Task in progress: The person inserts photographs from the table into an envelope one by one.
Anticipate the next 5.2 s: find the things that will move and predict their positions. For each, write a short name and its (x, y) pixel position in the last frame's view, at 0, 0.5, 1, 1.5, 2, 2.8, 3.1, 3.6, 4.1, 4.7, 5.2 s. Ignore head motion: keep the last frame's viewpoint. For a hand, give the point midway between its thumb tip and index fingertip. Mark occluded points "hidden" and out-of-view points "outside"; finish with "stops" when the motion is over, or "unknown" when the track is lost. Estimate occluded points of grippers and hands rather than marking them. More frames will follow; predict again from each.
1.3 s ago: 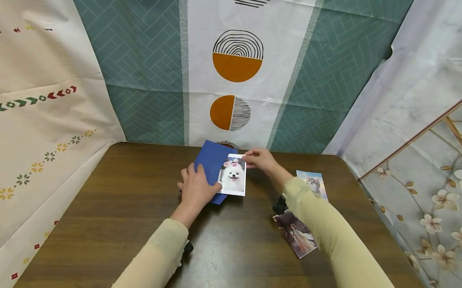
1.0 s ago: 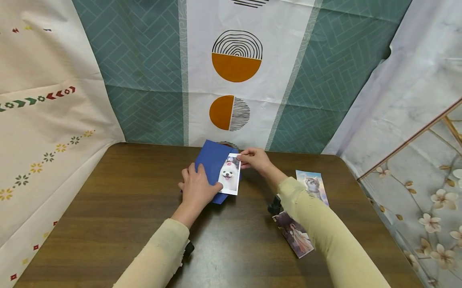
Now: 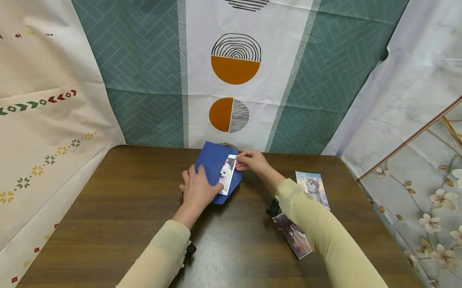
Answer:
white dog photograph: (227, 175) (225, 172) (224, 171) (224, 170) (222, 172) stops
right hand: (233, 160) (228, 160) (226, 162) (225, 161) (223, 163) (252, 155) (268, 161) (280, 180) (286, 191) (288, 203) (288, 206)

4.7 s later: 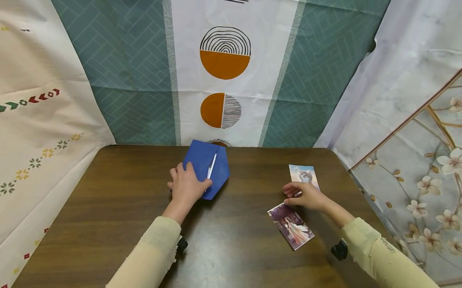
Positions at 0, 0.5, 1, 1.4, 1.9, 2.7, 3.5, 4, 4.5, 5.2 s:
purple photograph of robed figures: (291, 226) (291, 226) (292, 224) (291, 225) (288, 225) (265, 197) (234, 184) (225, 181) (224, 176) (220, 173)
right hand: (282, 196) (282, 200) (283, 203) (283, 205) (285, 206) (275, 183) (244, 170) (235, 167) (230, 162) (223, 158)

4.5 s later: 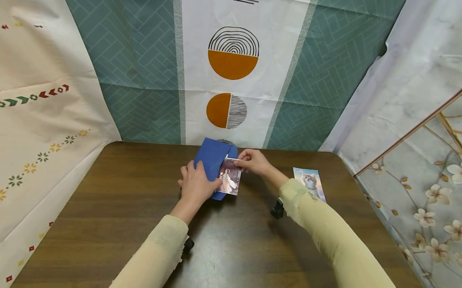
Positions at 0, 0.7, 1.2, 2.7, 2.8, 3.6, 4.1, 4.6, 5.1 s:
purple photograph of robed figures: (229, 177) (225, 173) (226, 173) (224, 168) (224, 169) (225, 169) hidden hidden hidden
right hand: (234, 163) (227, 158) (232, 160) (225, 165) (226, 167) (228, 168) (253, 161) (285, 156) (307, 158)

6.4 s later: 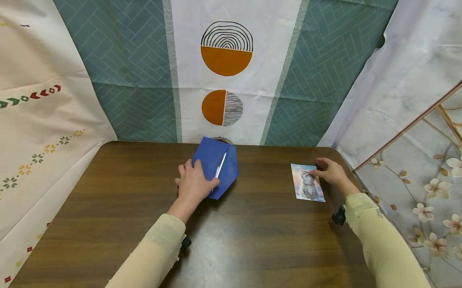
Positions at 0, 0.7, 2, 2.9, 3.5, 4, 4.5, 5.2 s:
pastel kitten photograph: (308, 182) (308, 183) (296, 180) (275, 178) (257, 180) (246, 183) (242, 183) (236, 174)
right hand: (312, 166) (311, 169) (304, 164) (282, 159) (261, 160) (249, 162) (245, 163) (243, 157)

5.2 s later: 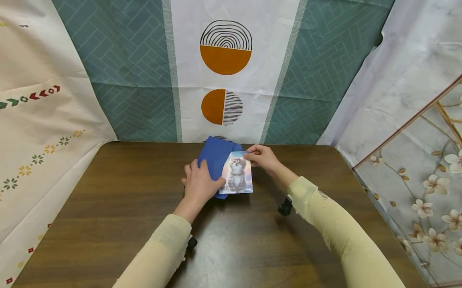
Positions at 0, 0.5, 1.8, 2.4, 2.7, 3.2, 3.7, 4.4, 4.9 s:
pastel kitten photograph: (237, 173) (232, 171) (228, 168) (228, 167) (227, 167) (228, 167) (226, 168) (223, 167) (221, 172)
right hand: (243, 155) (237, 154) (233, 156) (232, 157) (231, 157) (230, 157) (228, 158) (238, 155) (254, 159)

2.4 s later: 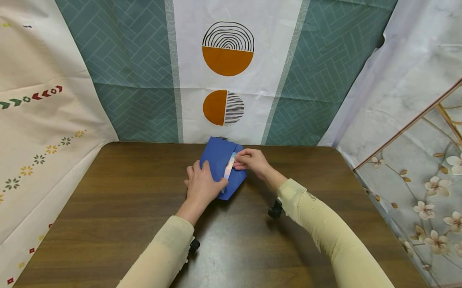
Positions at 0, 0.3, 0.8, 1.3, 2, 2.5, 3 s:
blue envelope: (219, 162) (219, 162) (221, 162) (220, 165) (218, 165) (216, 170) (213, 174)
pastel kitten photograph: (229, 168) (229, 168) (229, 168) (228, 169) (225, 168) (222, 172) (218, 175)
left hand: (214, 170) (215, 170) (216, 170) (215, 170) (211, 171) (209, 175) (204, 176)
right hand: (233, 158) (233, 158) (231, 157) (230, 159) (240, 156) (255, 160) (261, 163)

